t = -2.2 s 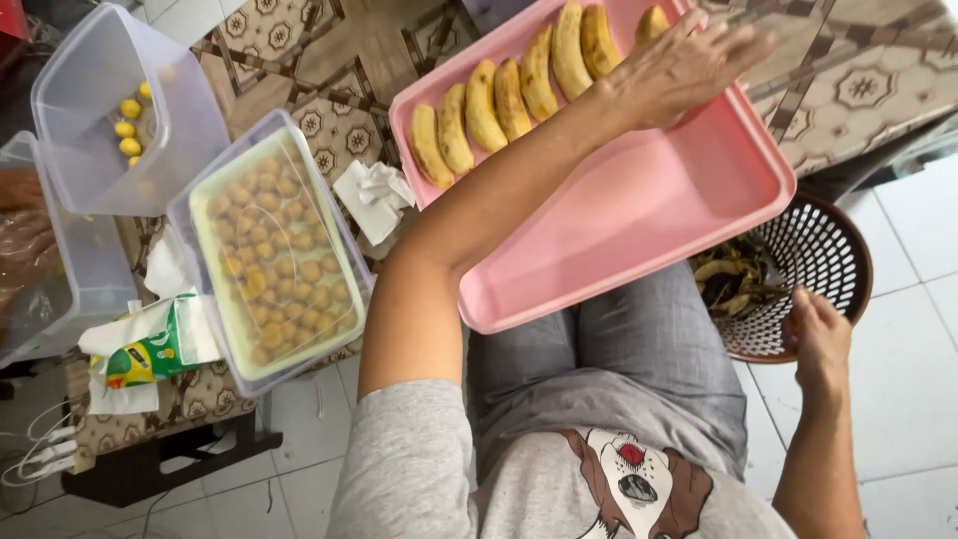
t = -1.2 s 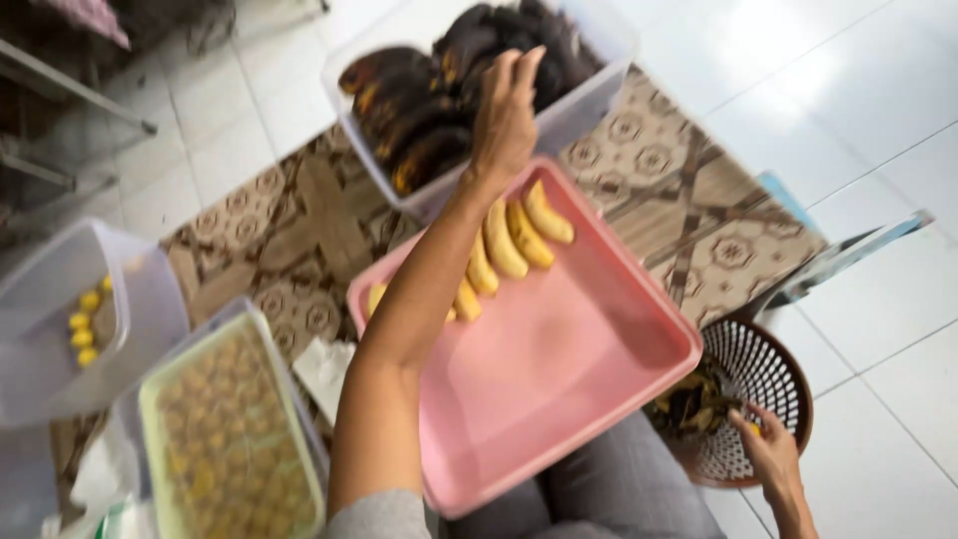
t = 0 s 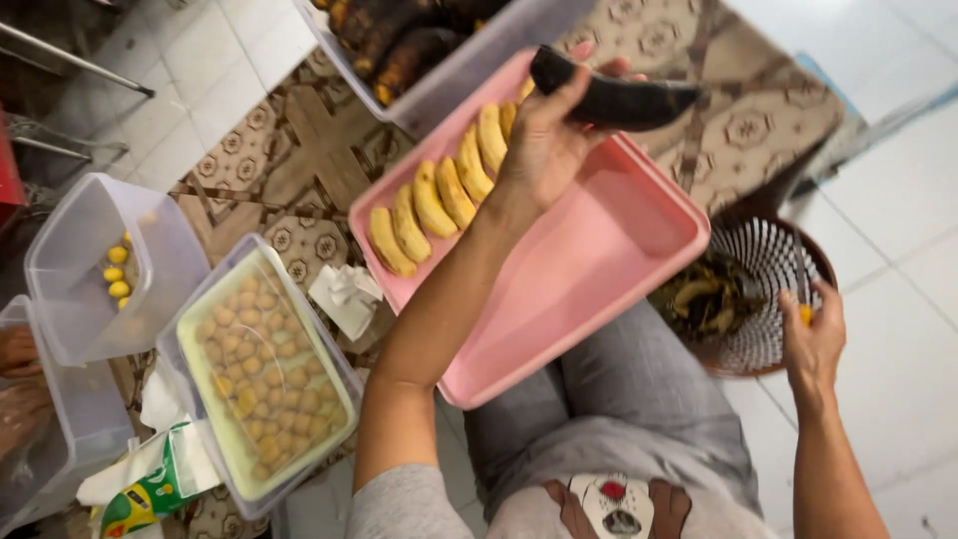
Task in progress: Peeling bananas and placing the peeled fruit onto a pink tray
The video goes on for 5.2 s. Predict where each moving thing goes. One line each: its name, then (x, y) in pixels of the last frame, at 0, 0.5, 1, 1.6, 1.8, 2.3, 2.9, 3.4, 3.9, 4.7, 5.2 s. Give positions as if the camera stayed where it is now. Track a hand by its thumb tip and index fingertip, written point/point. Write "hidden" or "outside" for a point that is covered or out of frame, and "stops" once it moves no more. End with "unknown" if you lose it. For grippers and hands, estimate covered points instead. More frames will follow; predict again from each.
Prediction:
small knife with orange handle: (802, 287) (854, 297) (820, 281) (841, 317) (859, 301) (903, 259) (934, 272) (957, 281) (786, 337) (763, 307) (792, 279)
dark-skinned banana with browned flesh: (617, 96) (779, 213) (759, 247) (788, 249) (760, 233) (796, 303) (744, 358) (747, 294) (777, 264) (749, 238) (749, 246)
narrow strip of banana peel: hidden hidden hidden hidden hidden (870, 292) (880, 272) (907, 251) hidden hidden hidden
left hand: (576, 81)/(584, 47) (756, 214)/(752, 160) (762, 257)/(733, 215) (775, 255)/(740, 197) (748, 206)/(749, 217) (811, 287)/(833, 260) (742, 383)/(796, 349) (760, 308)/(784, 263) (763, 224)/(808, 223) (713, 184)/(767, 194) (719, 199)/(768, 203)
right hand: (792, 301)/(814, 287) (856, 308)/(873, 239) (827, 291)/(818, 252) (866, 273)/(858, 296) (820, 299)/(835, 262) (906, 301)/(921, 274) outside outside/(956, 259) (792, 296)/(796, 268) (759, 325)/(786, 276) (795, 310)/(791, 265)

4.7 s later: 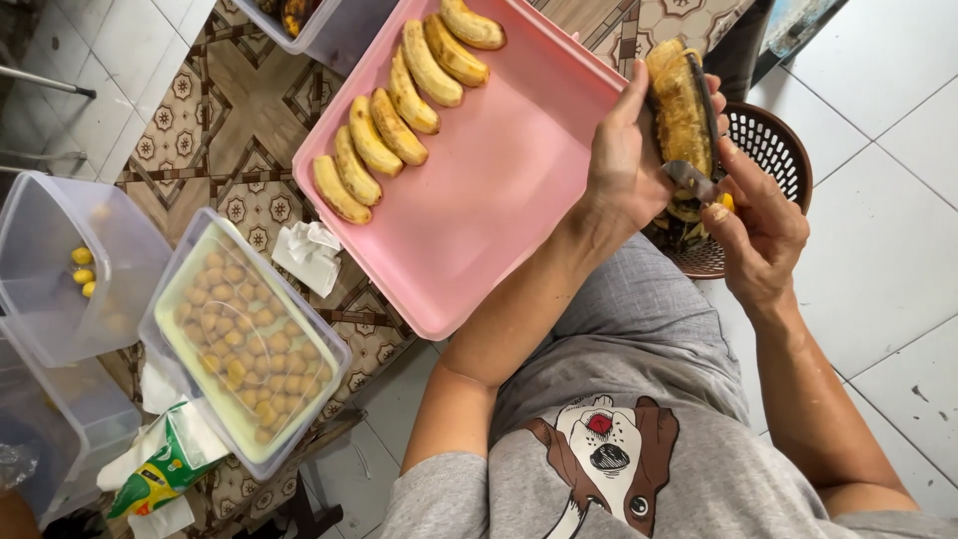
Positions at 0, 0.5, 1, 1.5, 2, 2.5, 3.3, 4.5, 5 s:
small knife with orange handle: (709, 190) (734, 152) (768, 166) (731, 165) (746, 183) (758, 179) (749, 213) (771, 215) (749, 188)
dark-skinned banana with browned flesh: (683, 117) (684, 126) (673, 116) (697, 125) (702, 131) (699, 140) (707, 119) (722, 124) (727, 126)
left hand: (635, 63)/(694, 61) (644, 79)/(696, 70) (660, 98)/(677, 58) (701, 127)/(688, 61) (702, 129)/(710, 83) (696, 146)/(699, 95) (707, 133)/(697, 83) (710, 125)/(714, 87) (719, 123)/(717, 86)
right hand: (708, 211)/(728, 150) (741, 186)/(733, 137) (765, 177)/(760, 110) (732, 183)/(742, 119) (758, 170)/(729, 115) (770, 172)/(732, 124) (753, 205)/(750, 140) (771, 192)/(744, 162) (764, 214)/(755, 175)

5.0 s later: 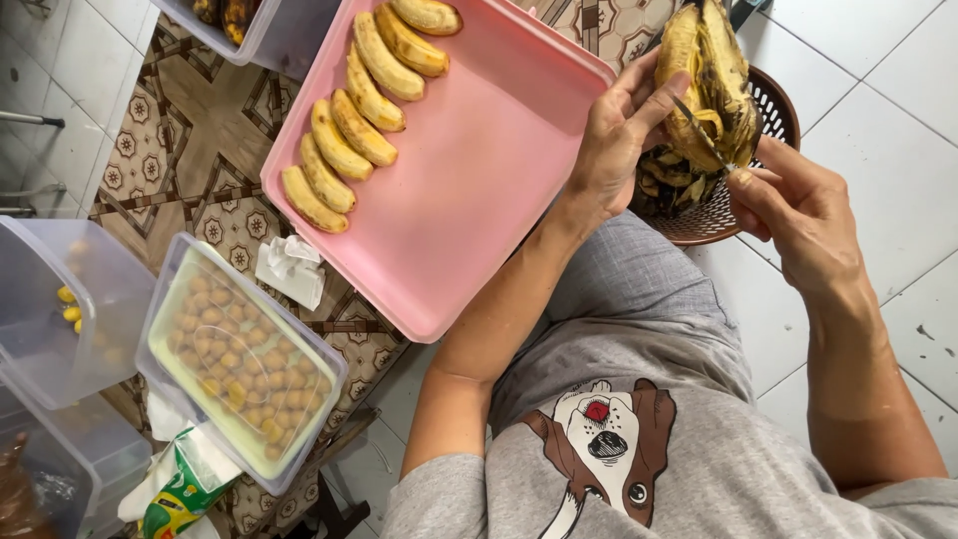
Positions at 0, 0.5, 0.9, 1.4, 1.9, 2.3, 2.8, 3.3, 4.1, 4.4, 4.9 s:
small knife with orange handle: (718, 154) (737, 166) (759, 137) (736, 131) (810, 43) (788, 83) (711, 147) (694, 165) (717, 138) (717, 137) (740, 158)
dark-skinned banana with browned flesh: (692, 90) (696, 94) (695, 121) (678, 161) (672, 185) (663, 176) (670, 170) (676, 179) (673, 185) stops
wide crumpled banana peel: hidden hidden (743, 101) (755, 124) (825, 73) (788, 74) hidden hidden hidden hidden hidden
left hand: (681, 89)/(679, 48) (676, 87)/(703, 55) (691, 126)/(711, 83) (707, 157)/(718, 33) (692, 200)/(709, 108) (666, 188)/(683, 98) (666, 176)/(680, 88) (673, 196)/(690, 99) (687, 195)/(701, 110) (691, 196)/(709, 147) (693, 196)/(720, 146)
right hand: (736, 181)/(724, 139) (755, 174)/(744, 184) (774, 164)/(757, 145) (793, 188)/(777, 167) (851, 114)/(858, 79) (816, 123)/(817, 85) (730, 167)/(731, 98) (711, 182)/(716, 110) (721, 165)/(726, 124) (750, 179)/(739, 121) (763, 181)/(742, 138)

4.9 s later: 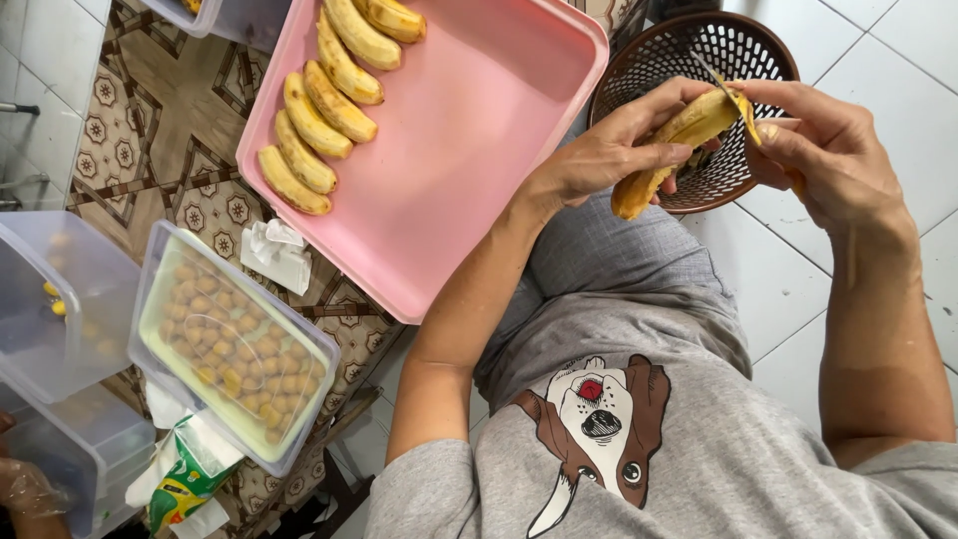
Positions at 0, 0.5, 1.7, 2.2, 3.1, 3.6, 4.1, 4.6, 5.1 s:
small knife with orange handle: (741, 114) (748, 69) (733, 98) (734, 93) (734, 112) (733, 93) (748, 65) (535, 79) (512, 86)
dark-skinned banana with browned flesh: (674, 150) (681, 131) (476, 0) outside outside outside (357, 54) (444, 69) (464, 82)
left hand: (690, 158)/(719, 101) (685, 127)/(714, 80) outside outside outside outside outside (444, 40)/outside (458, 56)/(446, 2)
right hand: (766, 138)/(743, 92) (765, 100)/(752, 60) (729, 85)/(714, 68) (725, 86)/(719, 76) (720, 98)/(721, 82) (721, 98)/(723, 78) (748, 56)/(750, 14) (559, 95)/(539, 24) (529, 99)/(511, 37)

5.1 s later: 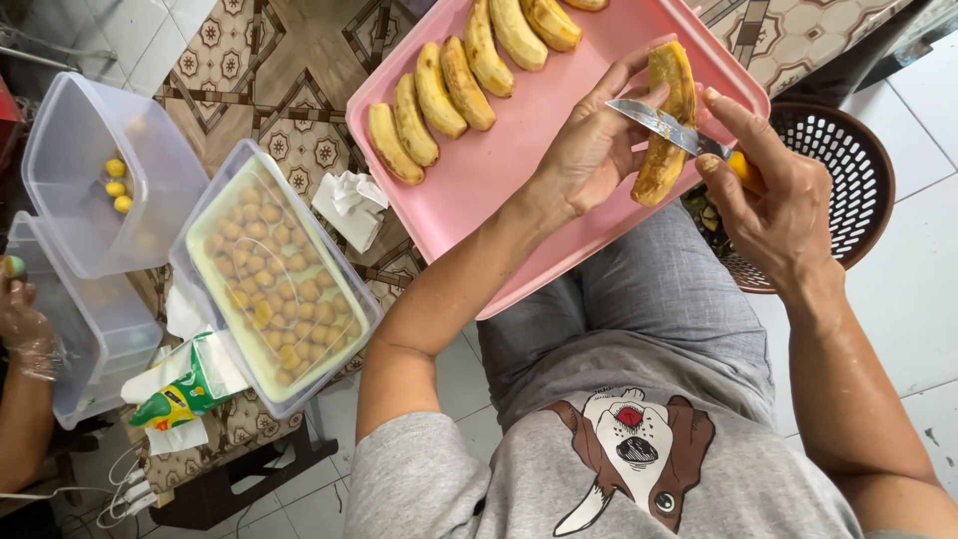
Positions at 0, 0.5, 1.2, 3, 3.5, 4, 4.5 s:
small knife with orange handle: (692, 141) (696, 132) (725, 101) (804, 217) (899, 197) (916, 154) (923, 255)
dark-skinned banana with browned flesh: (669, 123) (674, 139) (664, 180) (550, 5) stops
black-skinned banana with pale flesh: hidden hidden hidden hidden outside (745, 31) (890, 112)
left hand: (657, 95)/(663, 43) (666, 122)/(681, 59) (693, 165)/(723, 122) unknown
right hand: (703, 158)/(714, 98) (713, 153)/(722, 93) (745, 140)/(739, 95) (806, 214)/(811, 183) (879, 192)/(899, 176) (905, 190)/(916, 164) (930, 244)/outside

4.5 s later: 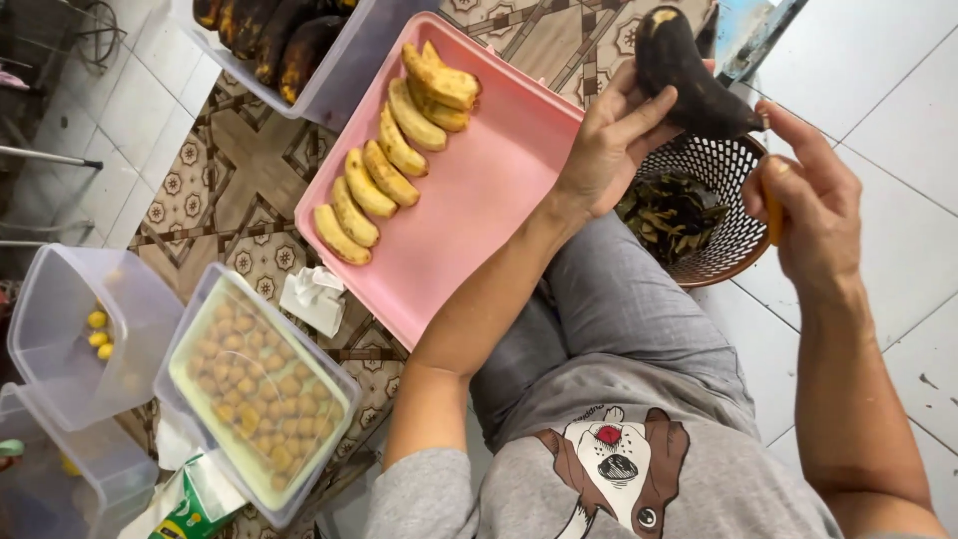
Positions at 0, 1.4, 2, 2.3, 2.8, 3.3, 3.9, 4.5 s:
small knife with orange handle: (769, 180) (764, 111) (759, 148) (784, 158) (817, 171) (745, 173) (669, 216) (693, 212)
black-skinned banana with pale flesh: (689, 82) (700, 110) (696, 141) (702, 211) (645, 199) (644, 185) (656, 154) (655, 157)
narrow strip of banana peel: hidden hidden hidden (816, 136) (759, 149) (719, 158) hidden hidden
left hand: (671, 103)/(681, 56) (692, 100)/(674, 70) (703, 114)/(717, 106) (720, 206)/(734, 191) (651, 174)/(682, 161) (638, 153)/(657, 159) (626, 114)/(674, 120) (625, 124)/(663, 110)
right hand: (768, 169)/(764, 105) (747, 158)/(783, 105) (765, 184)/(778, 138) (866, 123)/(879, 89) (827, 120)/(828, 91) (745, 149)/(752, 113) (678, 231)/(689, 173) (709, 204)/(707, 162)

